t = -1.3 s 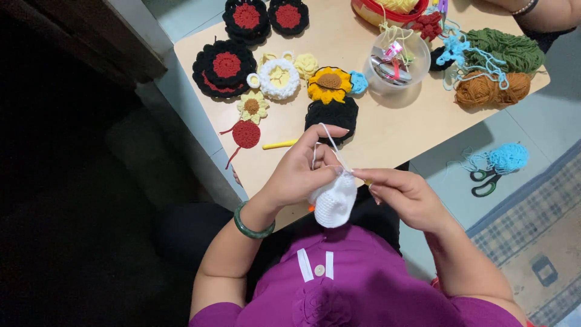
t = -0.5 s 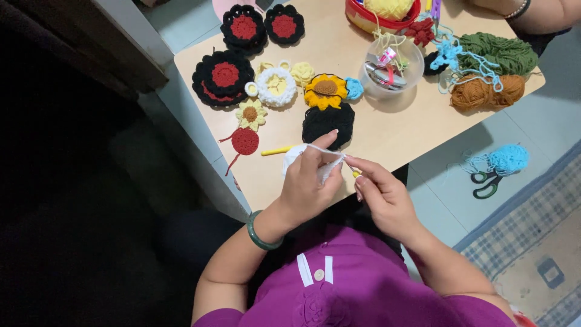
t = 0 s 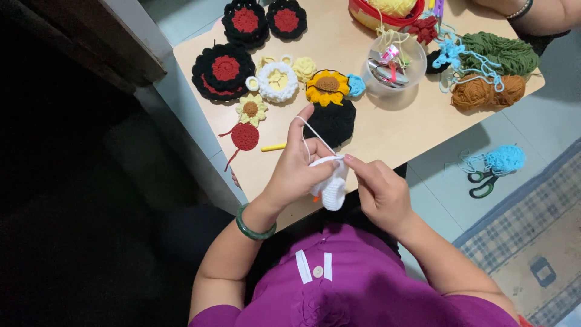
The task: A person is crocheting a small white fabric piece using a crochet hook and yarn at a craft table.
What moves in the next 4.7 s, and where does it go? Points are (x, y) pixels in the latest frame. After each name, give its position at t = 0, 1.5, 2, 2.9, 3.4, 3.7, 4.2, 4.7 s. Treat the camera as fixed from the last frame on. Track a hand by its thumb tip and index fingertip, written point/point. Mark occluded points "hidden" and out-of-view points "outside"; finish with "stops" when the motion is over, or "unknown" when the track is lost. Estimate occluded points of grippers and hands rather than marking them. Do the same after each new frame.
white crocheted fabric piece: (331, 186) (325, 197) (339, 196) (328, 170) (332, 188) (328, 188) (331, 184) (336, 193)
yellow-handled crochet hook: (356, 169) (365, 180) (365, 178) (360, 171) (355, 171) (371, 175) (361, 178) (360, 172)
left hand: (337, 167)/(310, 109) (331, 181)/(339, 134) (340, 172)/(340, 131) (337, 163)/(334, 134) (337, 168)/(305, 111) (331, 170)/(313, 110) (338, 170)/(336, 113) (342, 176)/(335, 117)
right hand: (361, 171)/(346, 157) (373, 183)/(363, 176) (372, 183)/(355, 168) (363, 177)/(347, 156) (353, 176)/(345, 160) (370, 179)/(347, 163) (366, 183)/(349, 163) (360, 179)/(368, 160)

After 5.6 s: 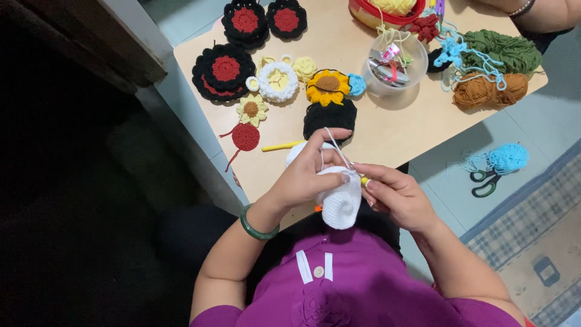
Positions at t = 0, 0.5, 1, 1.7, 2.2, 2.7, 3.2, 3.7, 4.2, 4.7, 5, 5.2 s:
white crocheted fabric piece: (340, 201) (334, 197) (332, 184) (334, 188) (331, 180) (335, 175) (325, 195) (320, 202) (331, 188) (332, 192) (326, 189) (329, 186)
yellow-handled crochet hook: (364, 180) (368, 179) (363, 175) (357, 170) (358, 169) (358, 169) (366, 174) (373, 188) (363, 176) (367, 175) (365, 173) (363, 172)
left hand: (346, 180)/(347, 134) (335, 170)/(337, 129) (337, 165)/(339, 124) (335, 169)/(313, 113) (331, 164)/(331, 112) (348, 170)/(343, 117) (336, 179)/(334, 122) (334, 186)/(349, 139) (344, 174)/(342, 127) (334, 167)/(335, 127) stops
right hand: (371, 185)/(354, 167) (375, 181)/(355, 166) (375, 180)/(351, 164) (362, 172)/(347, 161) (370, 178)/(347, 159) (361, 172)/(358, 158) (372, 177)/(362, 171) (378, 188)/(369, 184) (369, 180)/(352, 161) (370, 178)/(355, 159) (380, 177)/(352, 165) (379, 178)/(350, 163)

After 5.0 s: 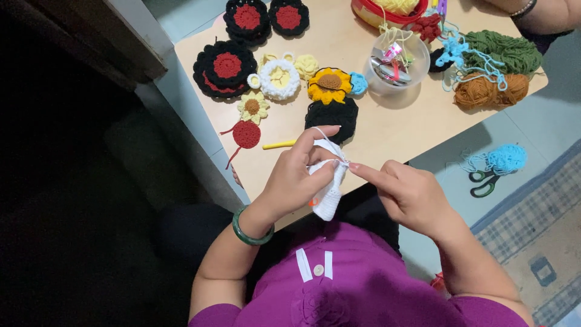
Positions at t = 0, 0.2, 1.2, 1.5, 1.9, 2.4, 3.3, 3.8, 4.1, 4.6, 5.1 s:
white crocheted fabric piece: (328, 189) (332, 186) (341, 180) (330, 180) (331, 185) (337, 173) (326, 196) (336, 194) (327, 194) (327, 191) (341, 179)
yellow-handled crochet hook: (367, 173) (365, 172) (358, 164) (375, 170) (367, 175) (362, 169) (368, 181) (366, 175) (367, 180) (363, 173) (359, 168)
left hand: (333, 166)/(337, 129) (334, 164)/(339, 128) (340, 161)/(316, 116) (334, 162)/(318, 111) (341, 170)/(340, 117) (352, 169)/(353, 124) (333, 178)/(346, 134) (345, 169)/(350, 137) (339, 171)/(346, 138) (337, 166)/(343, 138) (344, 162)/(330, 124)
right hand: (382, 178)/(354, 165) (381, 178)/(352, 163) (362, 166)/(353, 149) (372, 171)/(351, 158) (372, 180)/(353, 160) (364, 171)/(357, 158) (375, 184)/(365, 172) (372, 180)/(357, 160) (372, 179)/(354, 164) (384, 187)/(353, 170) (362, 172)/(353, 149)

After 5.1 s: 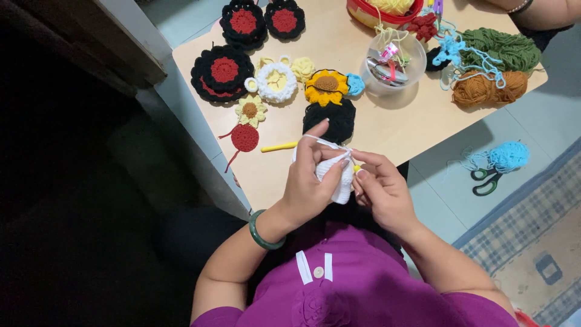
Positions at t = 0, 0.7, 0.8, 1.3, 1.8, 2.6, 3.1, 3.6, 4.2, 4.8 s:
white crocheted fabric piece: (338, 180) (327, 178) (327, 180) (334, 171) (325, 188) (331, 189) (332, 193) (323, 195) (330, 166) (332, 182)
left hand: (341, 163)/(326, 126) (324, 162)/(333, 119) (327, 166)/(337, 121) (349, 172)/(347, 124) (333, 179)/(335, 123) (343, 180)/(348, 141) (336, 166)/(342, 139) (334, 170)/(342, 145) (340, 165)/(343, 146) (342, 168)/(320, 120)
right hand: (360, 173)/(350, 150) (369, 178)/(345, 161) (369, 178)/(347, 160) (362, 170)/(355, 156) (362, 175)/(358, 166) (366, 181)/(350, 163) (365, 176)/(352, 157) (375, 179)/(348, 169) (376, 178)/(347, 161) (362, 172)/(348, 158)

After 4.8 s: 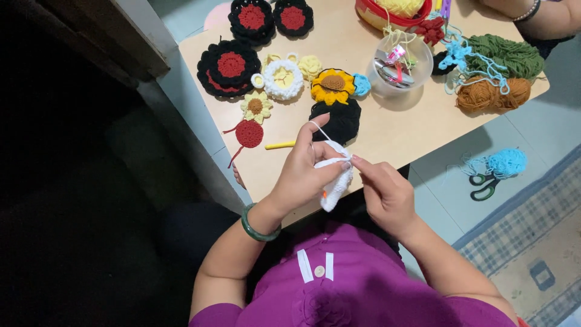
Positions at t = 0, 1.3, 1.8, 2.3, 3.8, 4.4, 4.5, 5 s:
white crocheted fabric piece: (336, 182) (333, 179) (326, 179) (342, 185) (329, 164) (327, 167) stops
yellow-handled crochet hook: hidden (362, 167) (361, 171) (368, 167) (357, 135) (354, 138) stops
red crocheted circle with yarn tails: (250, 134) (250, 134) (250, 134) (250, 134) (291, 81) (296, 90) (296, 91) (301, 106)
left hand: (346, 167)/(326, 119) (340, 173)/(343, 120) (329, 169)/(343, 136) (357, 180)/(364, 144) (294, 110)/(291, 79) (291, 102)/(294, 84) (293, 106)/(294, 86) (296, 116)/(293, 86)
right hand: (366, 173)/(353, 158) (363, 172)/(359, 163) (373, 177)/(363, 169) (361, 171)/(360, 160) (354, 137)/(350, 135) (350, 143)/(346, 138) stops

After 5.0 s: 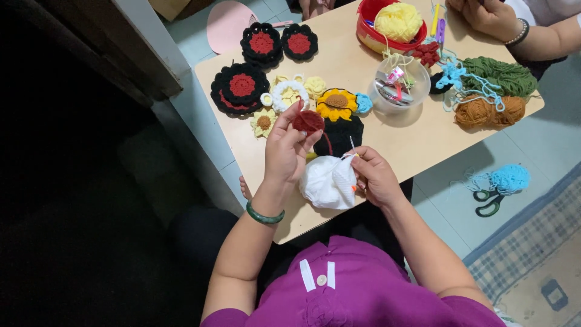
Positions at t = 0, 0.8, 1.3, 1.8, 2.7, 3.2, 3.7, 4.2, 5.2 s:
yellow-handled crochet hook: (356, 155) (343, 151) (343, 151) (344, 152) (348, 154) (351, 158) (351, 164) stops
red crocheted circle with yarn tails: (308, 123) (317, 138) (316, 139) (315, 140) (312, 138) (317, 223) (301, 125) (321, 120) (320, 112)
left hand: (303, 131)/(300, 104) (317, 133)/(314, 120) (321, 136)/(320, 119) (321, 136)/(319, 118) (315, 135)/(311, 116) (316, 226)/(297, 218) (296, 123)/(290, 107) (307, 117)/(302, 112) (307, 104)/(310, 90)
right hand: (353, 158)/(348, 155) (335, 154)/(330, 150) (337, 153)/(332, 149) (337, 154)/(332, 150) (340, 159)/(335, 150) (343, 162)/(339, 155) (346, 166)/(341, 163) (349, 168)/(347, 167) (351, 169)/(345, 167)

